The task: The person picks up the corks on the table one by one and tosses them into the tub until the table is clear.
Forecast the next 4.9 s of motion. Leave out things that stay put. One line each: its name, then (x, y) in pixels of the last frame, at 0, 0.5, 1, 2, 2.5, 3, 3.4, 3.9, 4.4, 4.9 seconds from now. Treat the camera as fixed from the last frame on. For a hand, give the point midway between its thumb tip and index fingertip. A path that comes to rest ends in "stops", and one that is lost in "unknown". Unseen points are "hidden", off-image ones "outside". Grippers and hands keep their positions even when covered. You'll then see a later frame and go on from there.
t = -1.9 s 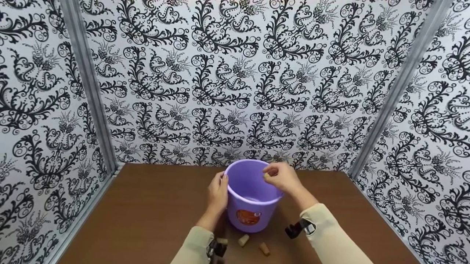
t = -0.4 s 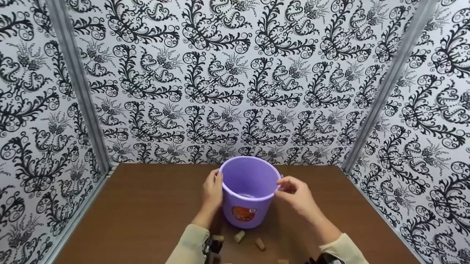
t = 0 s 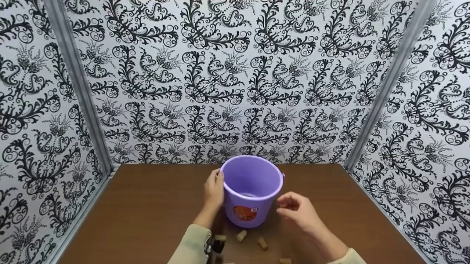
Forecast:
small tan cork: (286, 261) (286, 261) (286, 261) (286, 261) (286, 261) (283, 263) (282, 262) (278, 253) (288, 225) (297, 200)
right hand: (280, 207) (284, 222) (284, 233) (278, 258) outside outside outside (277, 258) (287, 228) (297, 203)

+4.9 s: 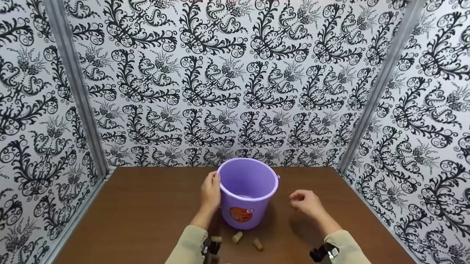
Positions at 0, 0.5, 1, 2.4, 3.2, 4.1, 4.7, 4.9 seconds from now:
small tan cork: (292, 201) (293, 181) (293, 173) (259, 162) hidden hidden hidden hidden
right hand: (292, 204) (293, 184) (292, 174) (257, 166) (254, 169) (269, 201) (267, 217) (262, 223)

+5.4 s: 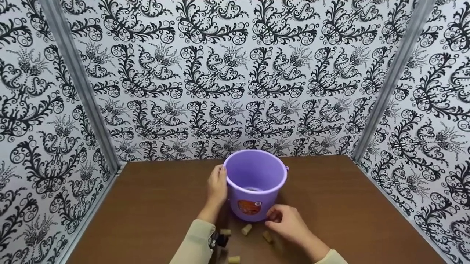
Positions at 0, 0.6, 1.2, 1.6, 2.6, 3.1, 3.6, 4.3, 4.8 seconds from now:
small tan cork: (267, 237) (267, 237) (267, 237) (266, 235) (266, 234) (265, 235) (265, 235) (268, 228) (271, 222)
right hand: (268, 223) (265, 230) (263, 235) (264, 236) (265, 239) (265, 240) (266, 238) (268, 231) (271, 226)

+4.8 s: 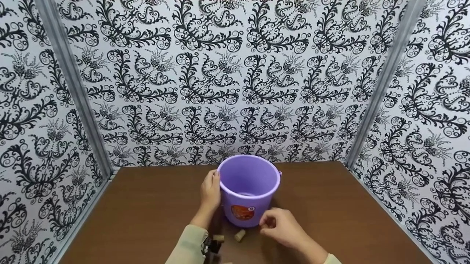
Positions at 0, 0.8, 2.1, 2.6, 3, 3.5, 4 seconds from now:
small tan cork: (264, 227) (275, 209) (269, 175) (265, 167) (260, 167) (256, 166) (255, 164)
right hand: (264, 231) (274, 212) (268, 177) (263, 170) (259, 169) (255, 169) (253, 167)

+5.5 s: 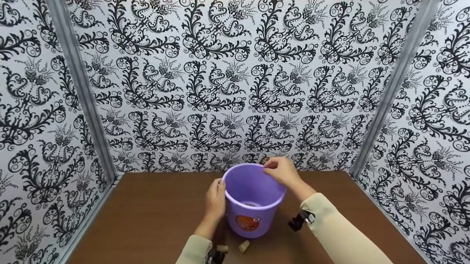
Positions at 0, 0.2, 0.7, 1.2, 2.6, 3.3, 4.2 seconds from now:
left hand: (226, 184) (226, 183) (226, 183) (225, 184) (225, 184) (221, 180) (201, 176)
right hand: (265, 171) (276, 168) (296, 182) (292, 182) (279, 177) stops

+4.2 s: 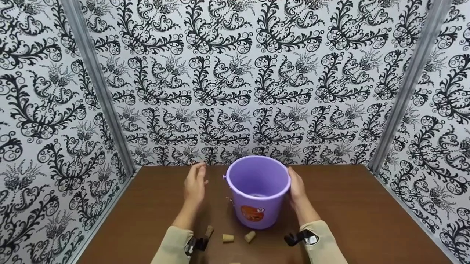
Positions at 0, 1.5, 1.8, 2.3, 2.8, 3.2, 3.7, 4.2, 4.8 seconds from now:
left hand: (206, 168) (204, 219) (202, 226) (203, 237) (203, 243) (201, 248) (200, 246) stops

